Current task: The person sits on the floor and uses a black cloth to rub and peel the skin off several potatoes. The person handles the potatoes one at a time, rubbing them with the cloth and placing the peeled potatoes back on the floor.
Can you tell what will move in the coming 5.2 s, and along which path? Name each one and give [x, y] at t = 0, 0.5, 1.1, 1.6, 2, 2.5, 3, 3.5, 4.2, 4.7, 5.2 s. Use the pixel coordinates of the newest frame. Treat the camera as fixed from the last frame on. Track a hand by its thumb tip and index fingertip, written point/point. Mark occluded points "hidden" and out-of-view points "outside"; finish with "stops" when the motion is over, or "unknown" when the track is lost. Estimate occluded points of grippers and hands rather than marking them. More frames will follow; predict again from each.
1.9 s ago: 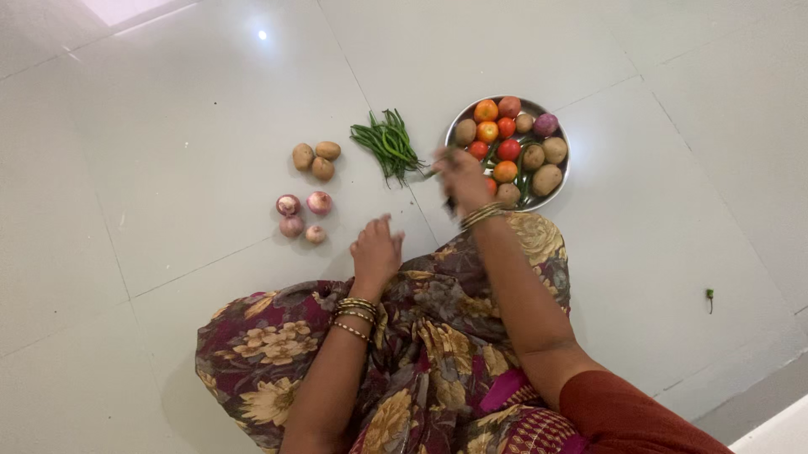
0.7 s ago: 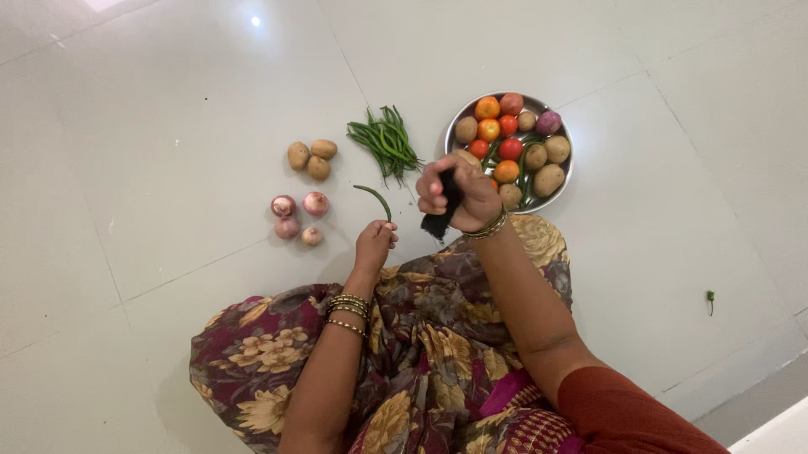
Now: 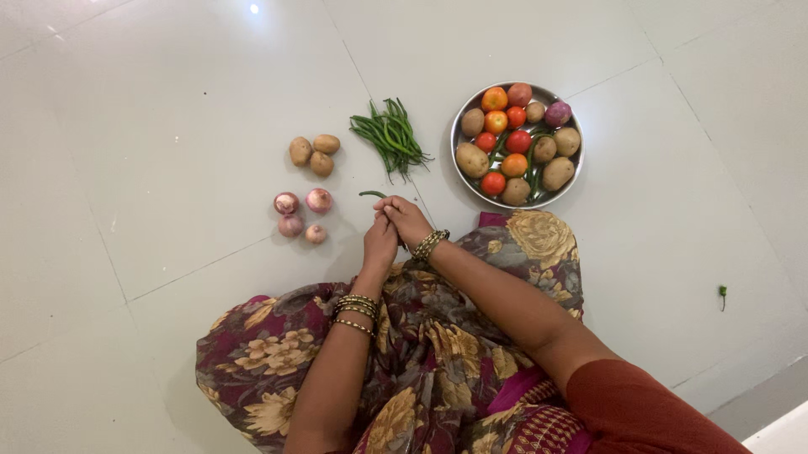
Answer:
black cloth: [399, 236] [410, 240] [400, 207] [385, 233] [400, 215] [414, 198] [448, 164] [477, 305] [475, 289] [425, 217] [413, 230]
curved green chili: [380, 195] [383, 188] [403, 211] [375, 190] [384, 186] [422, 210] [412, 204] [415, 200] [414, 198] [400, 195] [401, 192]
left hand: [391, 216]/[397, 221] [397, 223]/[402, 231] [403, 223]/[411, 229] [377, 212]/[385, 213] [398, 223]/[401, 230] [416, 235]/[417, 243] [409, 230]/[413, 238] [412, 227]/[416, 234] [412, 225]/[416, 233] [403, 220]/[408, 228] [409, 224]/[410, 228]
right hand: [385, 207]/[376, 209] [390, 198]/[380, 199] [398, 183]/[388, 183] [375, 212]/[365, 212] [389, 196]/[378, 197] [417, 167]/[409, 165] [466, 135]/[455, 106] [510, 322]/[445, 294] [490, 287]/[458, 250] [423, 190]/[414, 181] [403, 207]/[392, 206]

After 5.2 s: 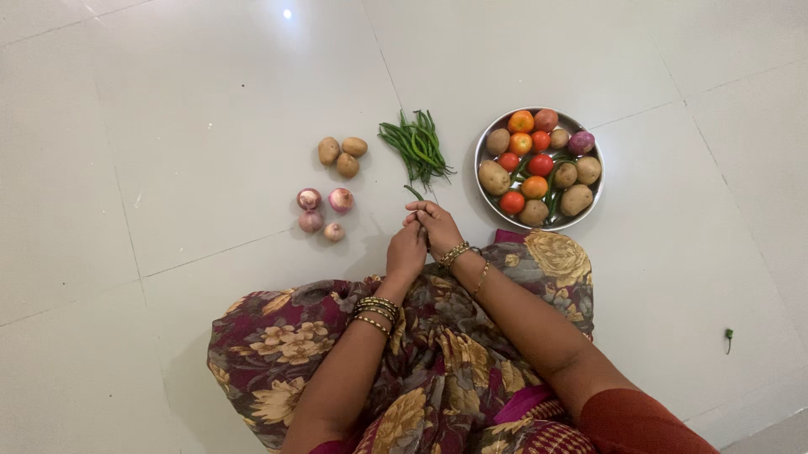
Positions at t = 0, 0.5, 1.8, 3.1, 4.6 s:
black cloth: [425, 235] [434, 218] [448, 201] hidden hidden
curved green chili: [418, 195] [437, 219] [441, 211] hidden hidden
left hand: [423, 227]/[423, 231] [435, 233]/[429, 244] [435, 234]/[433, 246] [423, 262]/[420, 258] [407, 293]/[402, 282]
right hand: [418, 211]/[407, 209] [435, 193]/[426, 189] [455, 174]/[449, 168] [585, 134]/[597, 122] [533, 170]/[537, 160]

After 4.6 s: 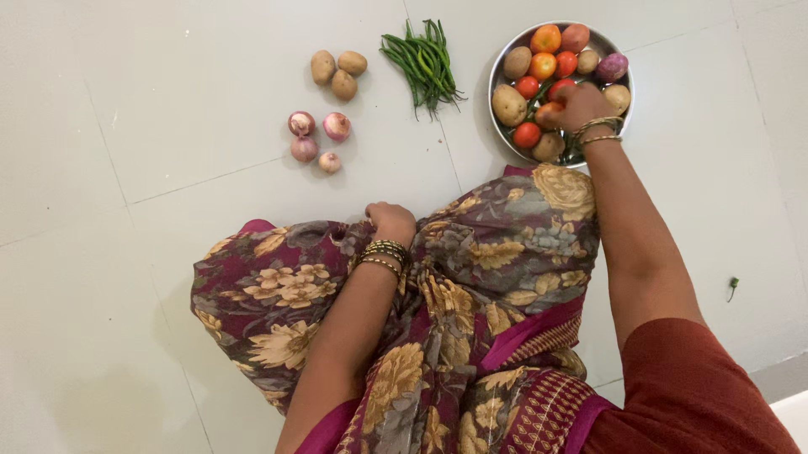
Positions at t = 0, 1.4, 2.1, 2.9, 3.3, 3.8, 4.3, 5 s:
black cloth: hidden [452, 110] [413, 136] [394, 129] [416, 145] [368, 145] [393, 123] [378, 130]
small brown potato: [587, 61] [438, 108] [397, 161] [388, 156] [394, 147] [372, 134] [395, 144] [374, 142]
left hand: [398, 243]/[393, 231] [407, 184]/[411, 182] [384, 134]/[393, 134] [381, 139]/[389, 124] [389, 135]/[399, 118] [346, 126]/[375, 118] [391, 137]/[391, 123] [366, 126]/[377, 116]
right hand: [550, 112]/[556, 100] [431, 117]/[435, 89] [396, 143]/[396, 116] [396, 128]/[392, 112] [407, 123]/[410, 116] [374, 160]/[370, 151] [404, 125]/[404, 115] [387, 144]/[383, 136]

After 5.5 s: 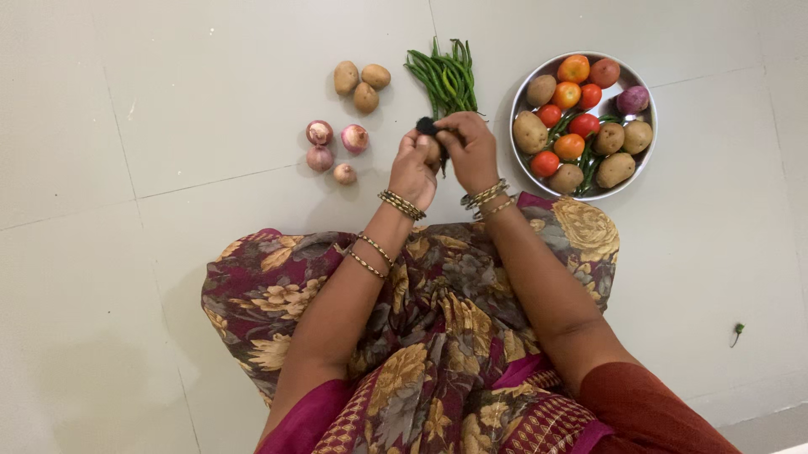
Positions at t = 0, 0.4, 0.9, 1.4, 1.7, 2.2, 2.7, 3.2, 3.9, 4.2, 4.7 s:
black cloth: [427, 127] [412, 145] [433, 125] [410, 154] [415, 146] [439, 128] [420, 142] [433, 136] [418, 144] [415, 155] [440, 136]
small brown potato: [429, 149] [411, 133] [434, 146] [412, 136] [419, 134] [437, 147] [416, 147] [428, 150] [419, 133] [415, 133] [433, 148]
left hand: [423, 136]/[426, 126] [398, 129]/[403, 118] [426, 134]/[430, 131] [393, 127]/[405, 121] [399, 123]/[415, 120] [431, 129]/[435, 128] [406, 128]/[411, 125] [415, 129]/[427, 123] [399, 126]/[414, 119] [397, 123]/[413, 113] [417, 125]/[435, 124]
right hand: [441, 135]/[440, 125] [420, 159]/[416, 151] [446, 131]/[442, 122] [417, 166]/[413, 157] [422, 160]/[419, 151] [451, 130]/[448, 121] [431, 152]/[428, 143] [445, 139]/[443, 128] [432, 151]/[426, 142] [423, 157]/[418, 148] [449, 132]/[449, 125]

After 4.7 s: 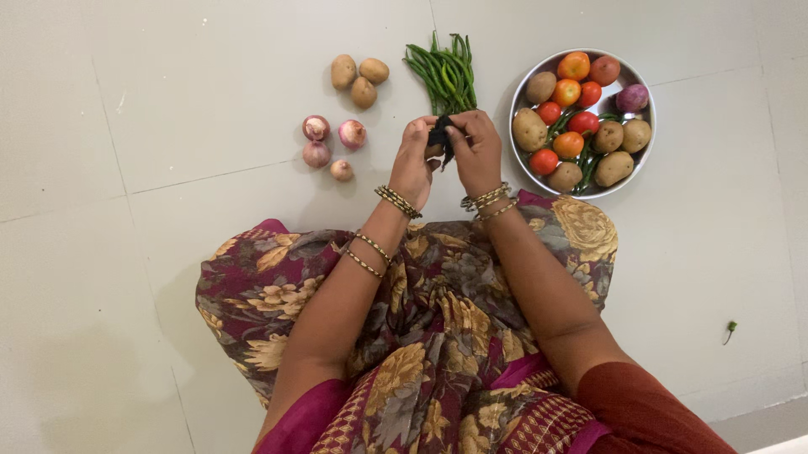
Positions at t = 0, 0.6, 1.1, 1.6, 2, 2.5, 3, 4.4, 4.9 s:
black cloth: [441, 135] [440, 133] [459, 128] [435, 130] [416, 145] [434, 127] [416, 140] [415, 139] [424, 133]
small brown potato: [433, 146] [426, 145] [422, 142] [431, 146] [410, 133] [434, 151] [413, 131] [416, 136] [423, 151]
left hand: [417, 123]/[435, 123] [412, 124]/[425, 123] [409, 125]/[422, 122] [414, 129]/[424, 124] [384, 119]/[406, 115] [419, 129]/[428, 132] [398, 124]/[405, 119] [400, 130]/[415, 120] [407, 127]/[427, 129]
right hand: [449, 131]/[449, 123] [455, 140]/[447, 112] [460, 131]/[457, 117] [439, 132]/[440, 122] [415, 164]/[410, 151] [444, 132]/[438, 121] [418, 159]/[417, 149] [419, 160]/[418, 149] [436, 150]/[428, 143]

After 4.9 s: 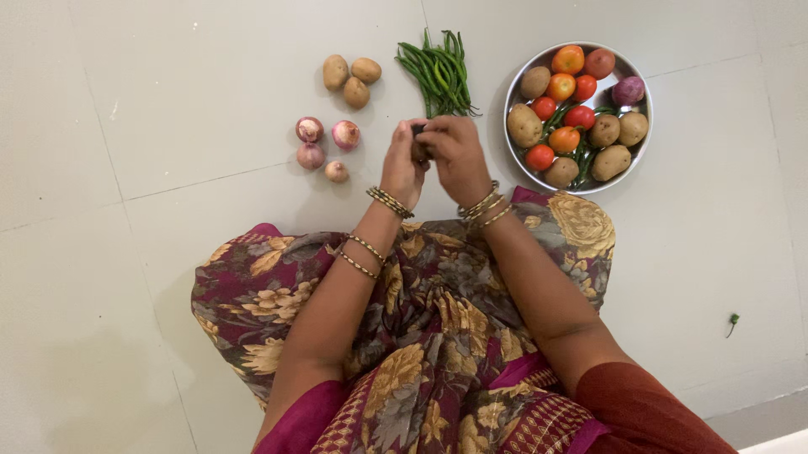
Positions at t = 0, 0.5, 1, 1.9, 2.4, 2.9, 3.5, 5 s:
black cloth: [418, 130] [432, 126] [408, 145] [435, 129] [408, 151] [435, 129] [416, 135] [414, 145]
small brown potato: [419, 148] [427, 145] [408, 129] [429, 145] [407, 131] [428, 145] [413, 132] [411, 131]
left hand: [402, 124]/[423, 126] [419, 132]/[423, 128] [389, 122]/[404, 112] [421, 132]/[424, 127] [386, 123]/[403, 117] [412, 127]/[428, 121] [391, 122]/[413, 118] [395, 127]/[403, 118]
right hand: [431, 147]/[423, 140] [441, 135]/[434, 115] [416, 159]/[410, 146] [444, 133]/[436, 119] [417, 161]/[414, 152] [446, 131]/[441, 120] [424, 148]/[415, 136] [423, 159]/[417, 148]

